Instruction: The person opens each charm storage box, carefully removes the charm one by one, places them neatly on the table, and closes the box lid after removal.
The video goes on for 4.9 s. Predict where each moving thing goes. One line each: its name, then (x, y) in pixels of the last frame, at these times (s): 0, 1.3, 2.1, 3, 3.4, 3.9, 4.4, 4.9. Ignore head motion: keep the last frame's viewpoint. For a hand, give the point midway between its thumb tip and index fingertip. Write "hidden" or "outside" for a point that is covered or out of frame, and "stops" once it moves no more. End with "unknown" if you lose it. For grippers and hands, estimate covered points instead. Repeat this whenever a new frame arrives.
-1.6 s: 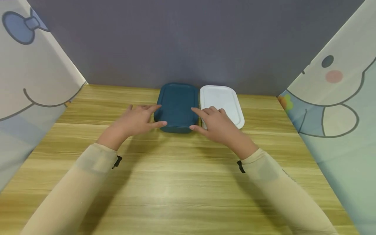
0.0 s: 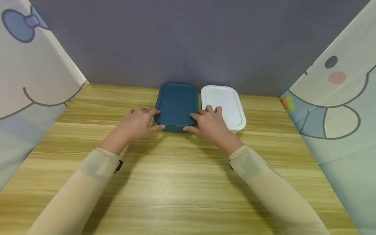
dark teal box lid: (176, 104) (177, 104) (176, 101) (169, 93) (165, 85) (156, 86) (155, 86) (138, 82)
left hand: (159, 119) (160, 118) (160, 115) (154, 112) (153, 107) (152, 104) (150, 94) (110, 79)
right hand: (187, 123) (187, 122) (188, 119) (180, 110) (175, 102) (165, 99) (156, 97) (148, 109)

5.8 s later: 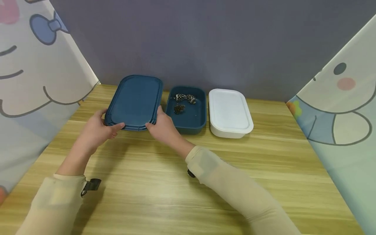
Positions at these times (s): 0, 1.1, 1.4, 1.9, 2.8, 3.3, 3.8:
dark teal box lid: (135, 102) (140, 111) (141, 112) (144, 112) stops
left hand: (110, 114) (118, 124) (120, 124) (124, 128) (123, 128) (123, 125) (129, 112)
right hand: (150, 113) (147, 124) (147, 127) (145, 138) (147, 148) (147, 148) (145, 132)

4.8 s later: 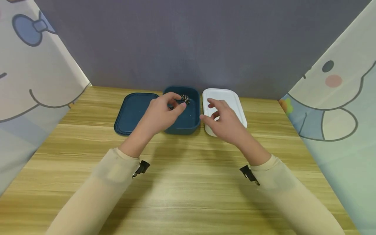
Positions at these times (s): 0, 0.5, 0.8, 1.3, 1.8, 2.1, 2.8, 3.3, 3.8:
white box lid: (224, 110) (224, 110) (224, 111) (224, 110) (224, 110) (224, 110) (226, 107) (229, 97) (218, 90)
left hand: (183, 100) (208, 109) (213, 119) (214, 123) (211, 125) (212, 125) (213, 124) (215, 115) (199, 102)
right hand: (204, 107) (235, 108) (244, 115) (241, 123) (242, 124) (243, 124) (246, 119) (251, 113) (237, 110)

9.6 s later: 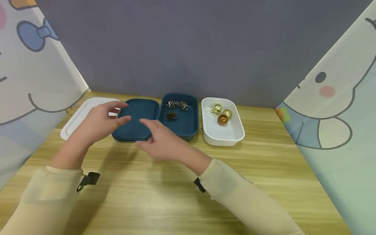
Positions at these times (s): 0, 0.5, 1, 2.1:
left hand: (126, 111) (163, 121) (164, 124) unknown
right hand: (134, 131) (186, 128) (189, 125) unknown

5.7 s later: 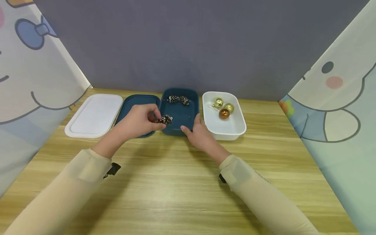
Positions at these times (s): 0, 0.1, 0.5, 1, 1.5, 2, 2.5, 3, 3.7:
small pine cone charm: hidden (164, 127) (163, 144) (165, 147) (168, 149) stops

